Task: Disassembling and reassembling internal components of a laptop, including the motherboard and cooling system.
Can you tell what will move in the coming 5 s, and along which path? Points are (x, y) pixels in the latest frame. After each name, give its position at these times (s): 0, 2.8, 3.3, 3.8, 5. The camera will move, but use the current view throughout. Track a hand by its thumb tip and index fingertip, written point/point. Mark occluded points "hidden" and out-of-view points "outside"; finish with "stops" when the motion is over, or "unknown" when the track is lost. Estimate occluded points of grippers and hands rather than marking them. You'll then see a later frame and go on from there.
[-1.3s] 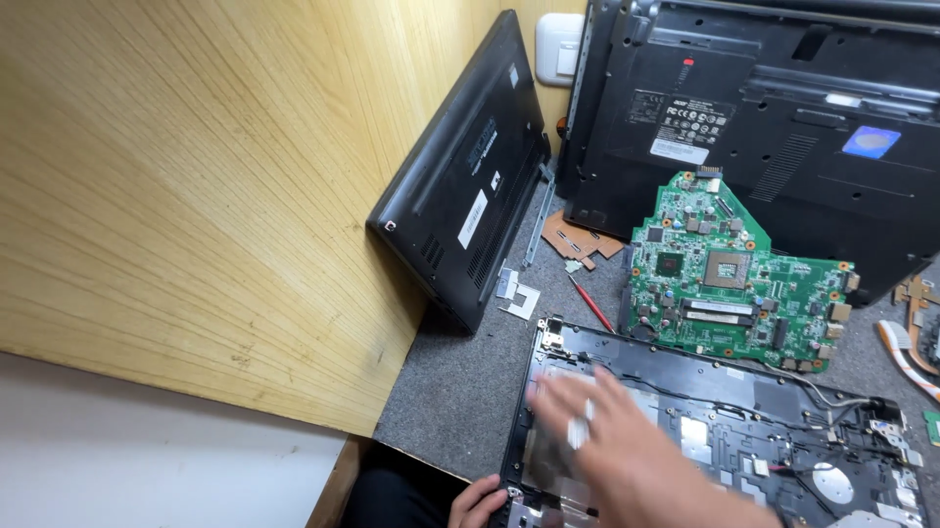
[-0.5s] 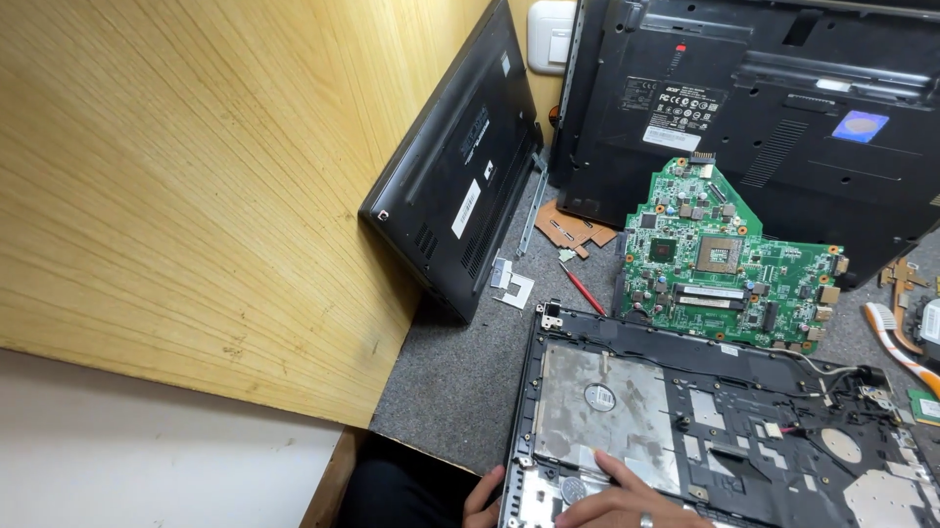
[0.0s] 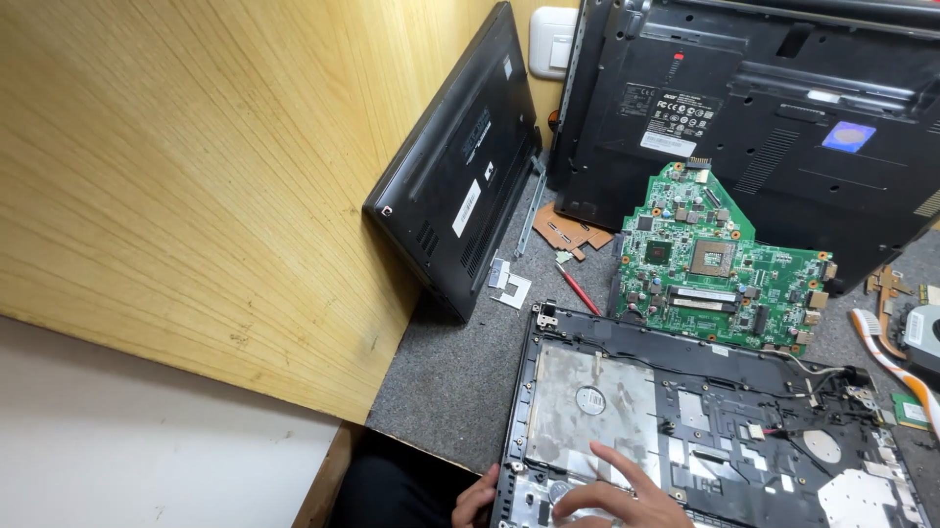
red precision screwdriver: (580, 292) hidden (577, 298) (555, 273) (630, 288)
right hand: outside/(551, 527) (556, 330)/(543, 304) (562, 334)/(542, 307) (590, 280)/(577, 294) (590, 279)/(602, 282)

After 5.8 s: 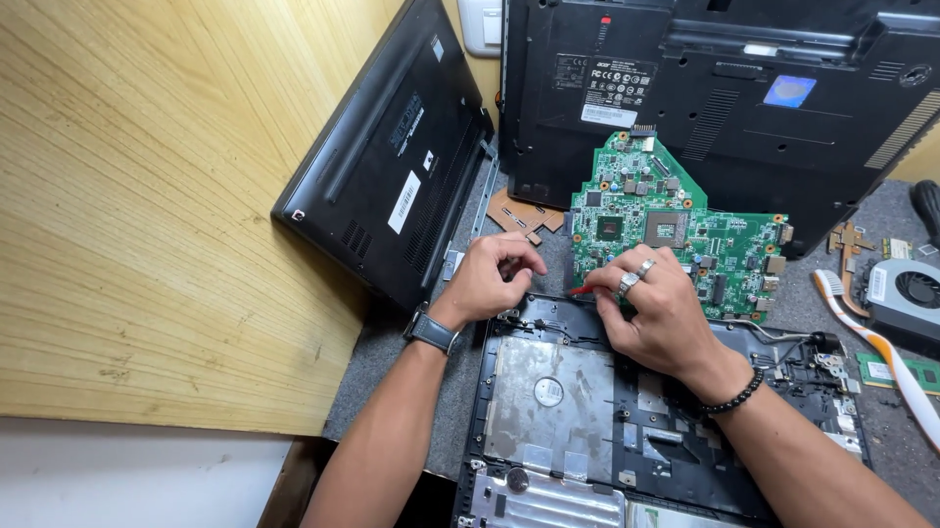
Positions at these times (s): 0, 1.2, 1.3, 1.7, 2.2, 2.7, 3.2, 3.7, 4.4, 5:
red precision screwdriver: (595, 289) (600, 263) (606, 262) (606, 303) (601, 303) (597, 299) (596, 300) (597, 301) (609, 299) (518, 285)
left hand: (531, 272)/(545, 275) (560, 287)/(564, 285) (554, 273)/(560, 268) (556, 270)/(557, 266) (557, 274)/(556, 268) (556, 279)/(560, 272) (552, 273)/(561, 263) (551, 276)/(557, 268) (529, 251)/(546, 217) (536, 264)/(542, 256)
right hand: (596, 282)/(588, 286) (606, 269)/(607, 253) (602, 268)/(598, 243) (587, 297)/(598, 302) (583, 298)/(590, 302) (582, 295)/(588, 294) (584, 298)/(587, 297) (581, 298)/(584, 299) (586, 297)/(597, 300) (515, 294)/(511, 289)

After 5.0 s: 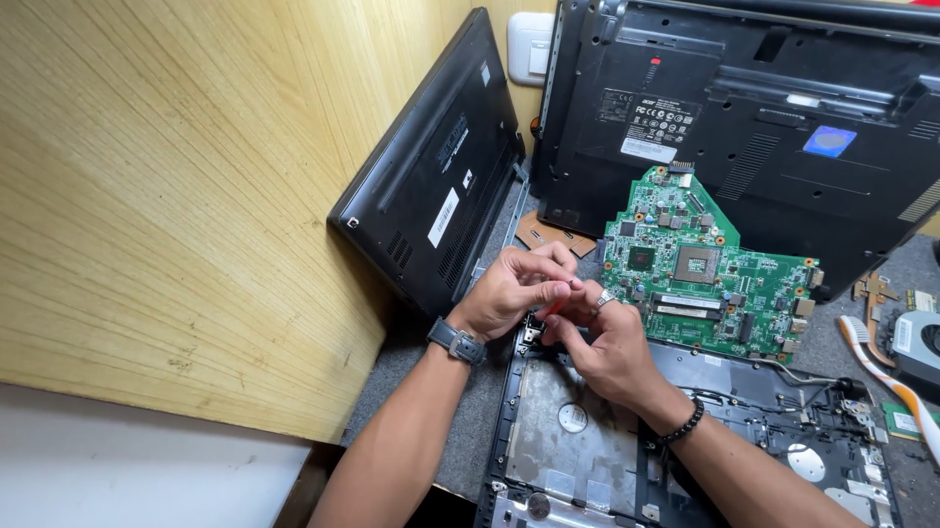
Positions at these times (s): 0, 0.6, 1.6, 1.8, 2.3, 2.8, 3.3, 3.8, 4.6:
left hand: (572, 288)/(579, 280) (574, 291)/(577, 281) (566, 293)/(575, 295) (569, 299)/(576, 297) (565, 291)/(576, 306) (573, 300)/(580, 304) (570, 289)/(582, 302) (564, 295)/(579, 304) (562, 293)/(565, 301)

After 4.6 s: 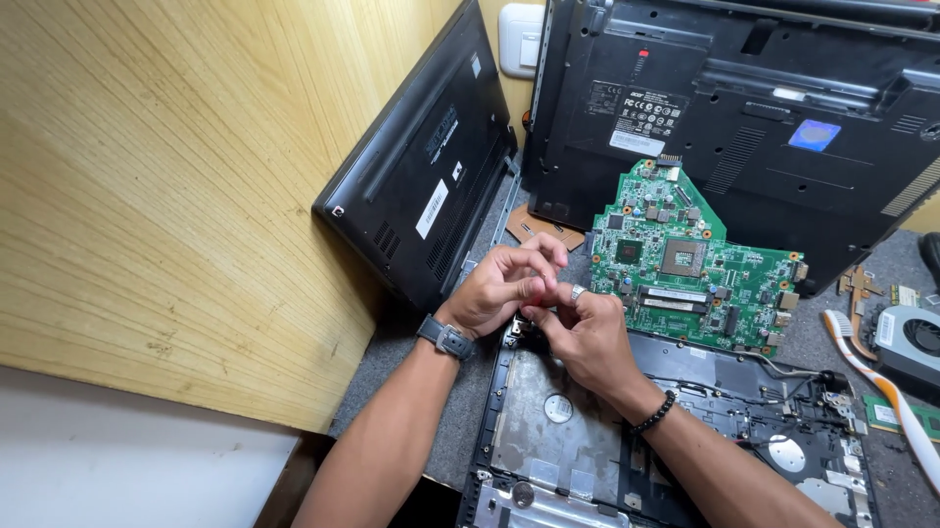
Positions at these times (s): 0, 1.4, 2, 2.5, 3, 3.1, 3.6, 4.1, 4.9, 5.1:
red precision screwdriver: (539, 304) (583, 273) (570, 283) (570, 286) (551, 293) (551, 292) (551, 288) (561, 287) hidden hidden
left hand: (548, 285)/(552, 293) (529, 234)/(551, 239) (526, 235)/(545, 235) (527, 238)/(546, 237) (564, 281)/(577, 276) (566, 288)/(573, 282) (570, 279)/(574, 272) (577, 297)/(571, 282) (578, 298)/(577, 279) (574, 282)/(580, 288)
right hand: (525, 309)/(528, 316) (579, 272)/(568, 267) (573, 283)/(566, 273) (571, 286)/(566, 282) (554, 296)/(545, 310) (552, 292)/(545, 308) (547, 300)/(556, 294) (547, 291)/(564, 317) (555, 297)/(577, 329) (554, 298)/(578, 326)

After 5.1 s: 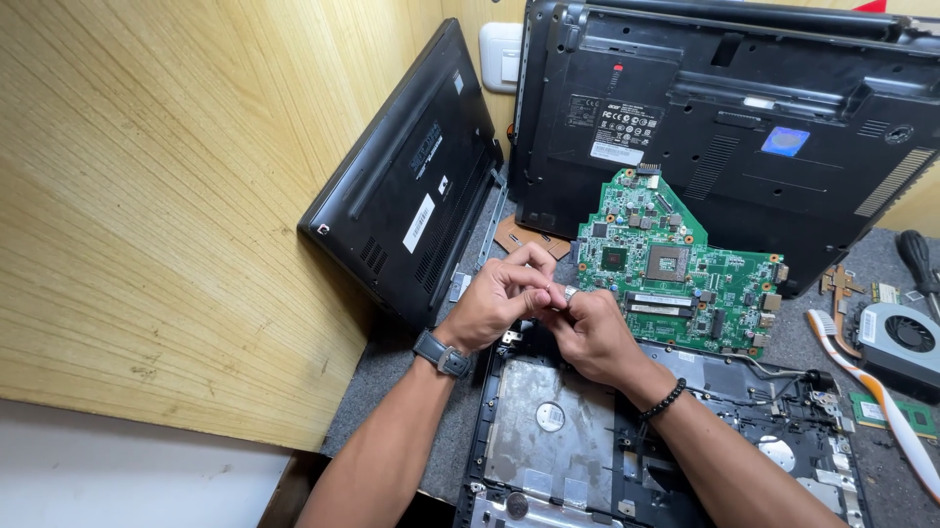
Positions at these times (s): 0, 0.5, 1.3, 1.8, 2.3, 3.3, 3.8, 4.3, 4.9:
right hand: (542, 307)/(566, 334) (539, 309)/(549, 322) (533, 300)/(563, 329) (544, 313)/(562, 330) (546, 301)/(557, 336) (546, 312)/(555, 336) (541, 309)/(544, 335) (547, 308)/(550, 348) (553, 310)/(555, 336)

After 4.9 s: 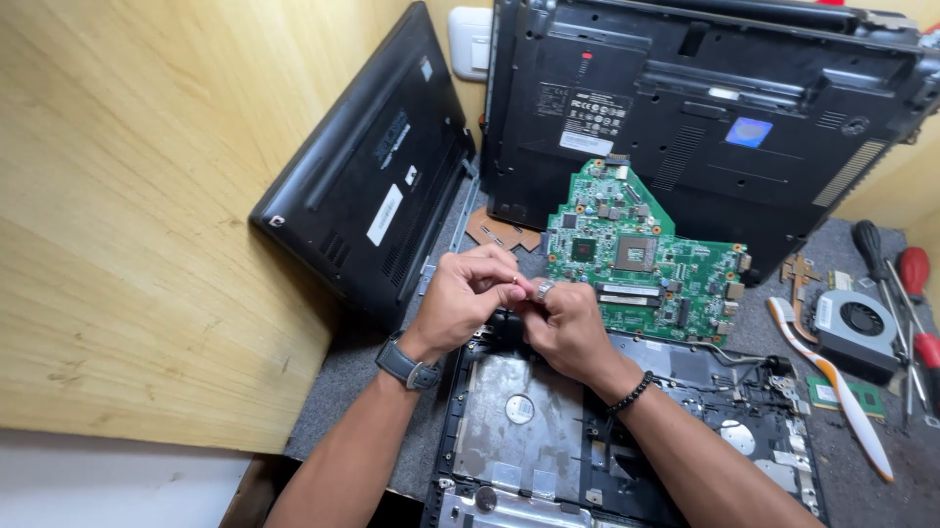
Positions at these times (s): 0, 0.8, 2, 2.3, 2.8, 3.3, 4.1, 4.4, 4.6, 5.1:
left hand: (532, 290)/(532, 289) (535, 286)/(531, 284) (535, 278)/(534, 268) (533, 284)/(535, 277) (527, 277)/(533, 278) (527, 274)/(542, 270) (524, 278)/(531, 276) (535, 284)/(528, 281) (541, 281)/(522, 280) (530, 281)/(536, 284)
right hand: (523, 302)/(525, 328) (510, 301)/(514, 335) (521, 300)/(525, 316) (516, 298)/(531, 319) (506, 302)/(526, 320) (513, 298)/(522, 335) (506, 308)/(507, 312) (522, 306)/(521, 322) (517, 298)/(534, 325) (509, 306)/(511, 336)

